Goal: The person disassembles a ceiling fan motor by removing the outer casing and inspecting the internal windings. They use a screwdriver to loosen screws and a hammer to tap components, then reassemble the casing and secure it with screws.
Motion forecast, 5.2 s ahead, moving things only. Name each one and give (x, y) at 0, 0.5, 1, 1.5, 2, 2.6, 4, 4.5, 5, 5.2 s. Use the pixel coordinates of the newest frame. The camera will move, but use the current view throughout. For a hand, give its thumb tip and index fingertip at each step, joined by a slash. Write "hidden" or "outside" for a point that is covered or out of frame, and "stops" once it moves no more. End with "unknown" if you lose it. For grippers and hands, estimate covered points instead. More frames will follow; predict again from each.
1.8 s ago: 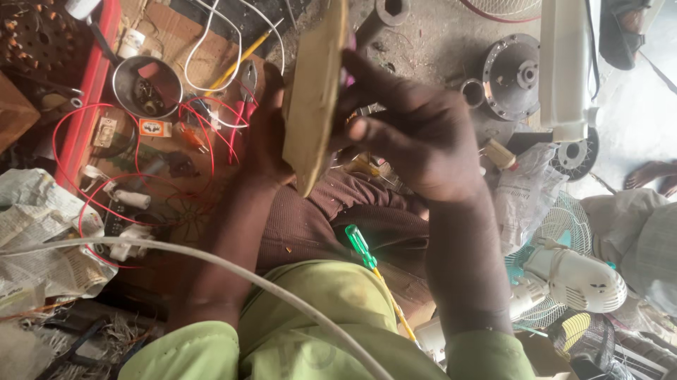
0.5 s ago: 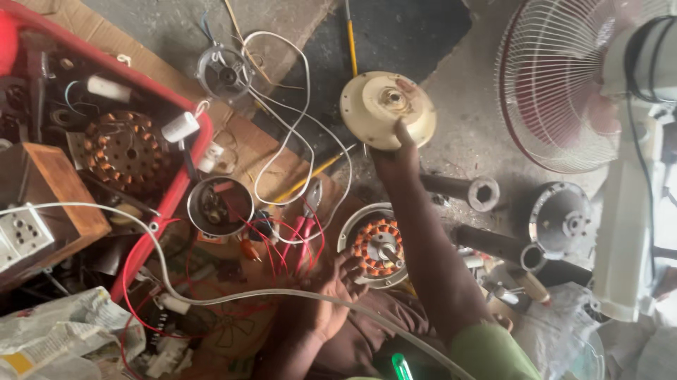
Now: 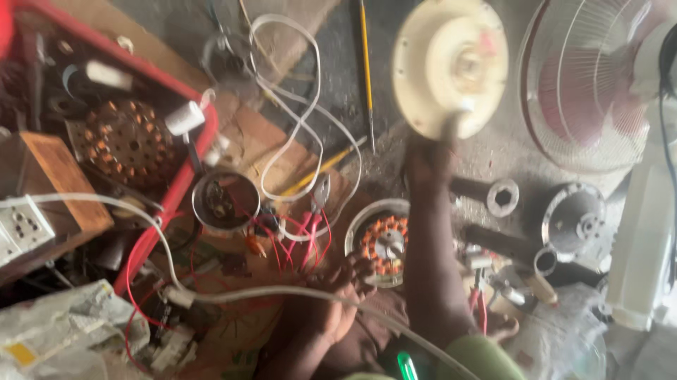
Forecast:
cream fan motor cover: (450, 68) (427, 90) (339, 154) (331, 166) stops
pink-edged rotor ring: hidden hidden (342, 153) (335, 171) stops
motor housing with copper-wound stator: (385, 243) (385, 243) (385, 243) (386, 245) (387, 238) (377, 290) (375, 287) (375, 286) (379, 257) (382, 234)
left hand: (345, 268)/(360, 252) (344, 264)/(361, 251) (343, 269)/(357, 256) (350, 259)/(353, 250) (368, 245)/(364, 244) (363, 313)/(360, 303) (362, 312)/(356, 307) (361, 311)/(353, 306) (360, 287)/(350, 271) (366, 261)/(357, 251)
right hand: (463, 110)/(451, 84) (460, 88)/(441, 85) (336, 189)/(331, 183) (432, 214)/(433, 202) (423, 261)/(419, 246) (424, 292)/(422, 284) (418, 289)/(419, 264) (417, 284)/(415, 263) (414, 275)/(415, 262) (408, 260)/(415, 249)

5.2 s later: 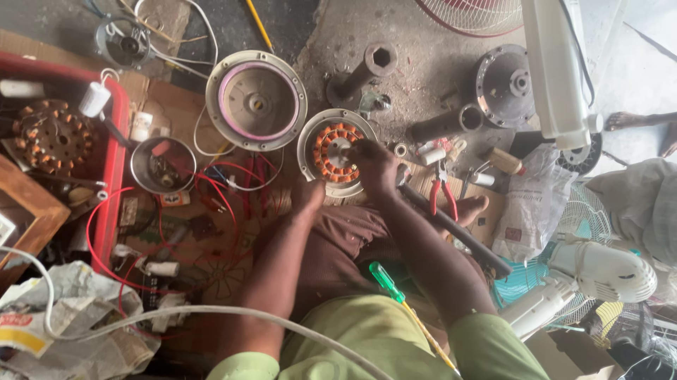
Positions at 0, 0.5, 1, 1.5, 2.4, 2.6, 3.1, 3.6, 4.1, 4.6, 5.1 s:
pink-edged rotor ring: (258, 101) (258, 101) (261, 98) (262, 97) (272, 100) (313, 117) (351, 152) (345, 152) stops
left hand: (323, 175)/(315, 173) (322, 168)/(306, 171) (324, 166)/(308, 165) (321, 164)/(308, 163) (323, 160)/(313, 158) (315, 166)/(309, 160) (305, 164)/(309, 163) (307, 162)/(307, 160) (317, 164)/(306, 159) (315, 163)/(302, 159) (311, 164)/(301, 164)
right hand: (346, 149)/(353, 140) (305, 128)/(306, 132) (268, 109)/(273, 135) (270, 111)/(272, 135) (294, 124)/(296, 142) (339, 146)/(336, 163) (373, 174)/(373, 191) (364, 168)/(362, 184) (360, 171)/(358, 185) (358, 171)/(355, 184) (376, 169)/(381, 163)

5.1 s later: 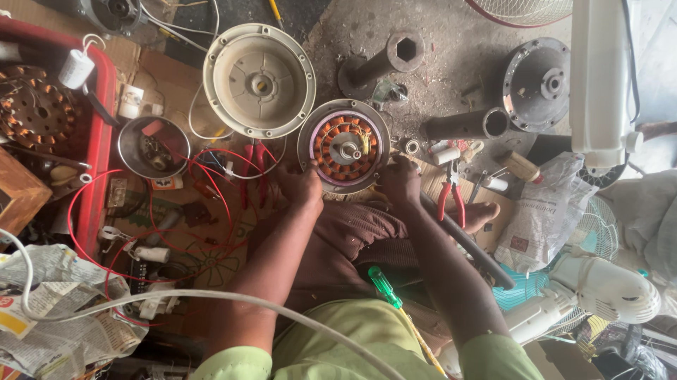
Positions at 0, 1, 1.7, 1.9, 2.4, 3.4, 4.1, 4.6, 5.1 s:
pink-edged rotor ring: (346, 148) (345, 149) (347, 163) (343, 172) (348, 152) stops
motor housing with copper-wound stator: (344, 146) (344, 146) (348, 154) (345, 162) (348, 146) (346, 145) (344, 149) stops
ball-peen hammer: (454, 229) (454, 229) (454, 229) (454, 229) (454, 229) (428, 170) (422, 168) (442, 213) (448, 210)
left hand: (312, 157)/(302, 156) (312, 153)/(309, 147) (345, 127)/(330, 128) (345, 147)/(330, 134) (343, 116)/(332, 100) (366, 180)/(333, 120) (350, 165)/(336, 118) (329, 141)/(332, 112) (344, 185)/(326, 142)
right hand: (381, 168)/(387, 160) (385, 146)/(389, 136) (376, 138)/(377, 130) (371, 150)/(377, 134) (405, 143)/(403, 139) (404, 139)/(404, 116) (398, 127)/(397, 111) (426, 166)/(422, 166) (431, 178)/(430, 164)

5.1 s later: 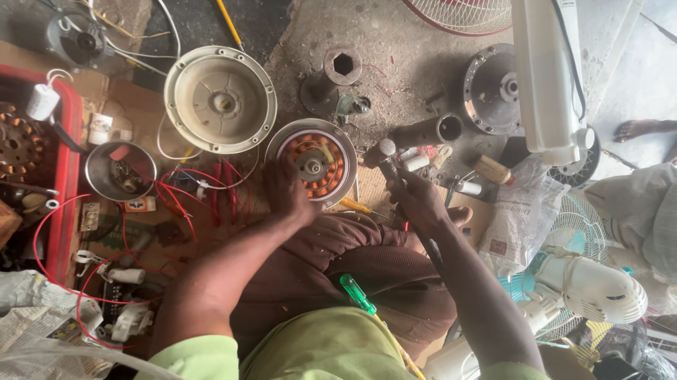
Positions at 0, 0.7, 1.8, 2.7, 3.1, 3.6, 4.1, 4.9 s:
cream fan motor cover: (220, 100) (220, 100) (220, 100) (220, 100) (220, 100) (220, 100) (225, 100) (348, 152)
ball-peen hammer: (413, 214) (380, 189) (404, 244) (380, 190) (371, 202) (419, 241) (427, 233) (404, 244)
left hand: (312, 196)/(290, 155) (338, 188)/(302, 132) (295, 185)/(288, 158) (339, 188)/(311, 133) (335, 186)/(312, 136) (284, 156)/(287, 128) (246, 136)/(243, 133) (254, 205)/(261, 195)
right hand: (392, 184)/(393, 170) (357, 142)/(361, 121) (393, 196)/(401, 178) (368, 172)/(372, 145) (368, 154)/(364, 135) (401, 211)/(403, 195) (408, 218)/(412, 214) (389, 197)/(379, 181)

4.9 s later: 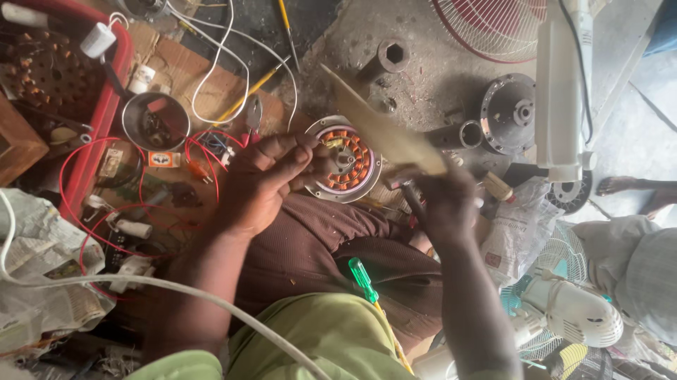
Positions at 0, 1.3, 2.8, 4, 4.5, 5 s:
cream fan motor cover: (386, 127) (347, 150) (340, 152) (338, 153) (339, 152) (332, 152)
left hand: (293, 159)/(300, 151) (292, 140)/(291, 136) (301, 156)/(298, 150) (297, 154)/(294, 155) (321, 138)/(292, 132) (322, 143)/(309, 141)
right hand: (425, 165)/(414, 153) (393, 148)/(376, 142) (385, 146)/(383, 130) (375, 173)/(376, 167) (365, 163)/(364, 159) (361, 151)/(363, 145)

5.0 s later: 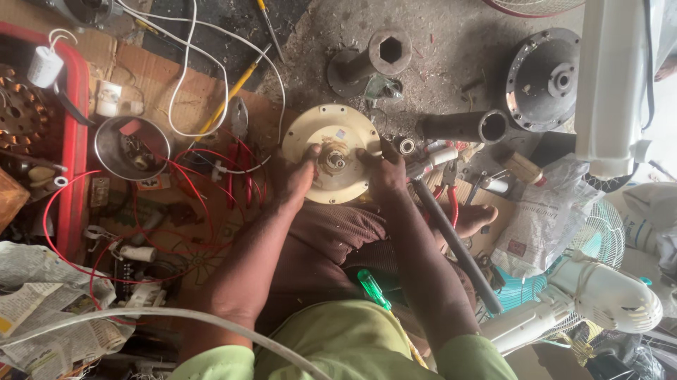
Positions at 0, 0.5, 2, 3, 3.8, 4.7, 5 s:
small yellow screwdriver: hidden hidden hidden hidden hidden (387, 189) (397, 141)
left hand: (318, 148)/(305, 144) (324, 139)/(305, 136) (321, 139)/(307, 137) (288, 139)/(290, 137) (287, 140)/(291, 135) (322, 163)/(297, 146) (320, 163)/(294, 141)
right hand: (363, 150)/(366, 139) (365, 146)/(368, 149) (365, 142)/(367, 148) (380, 176)/(379, 167) (380, 171)/(378, 166) (389, 199)/(392, 191) (407, 152)/(406, 137)

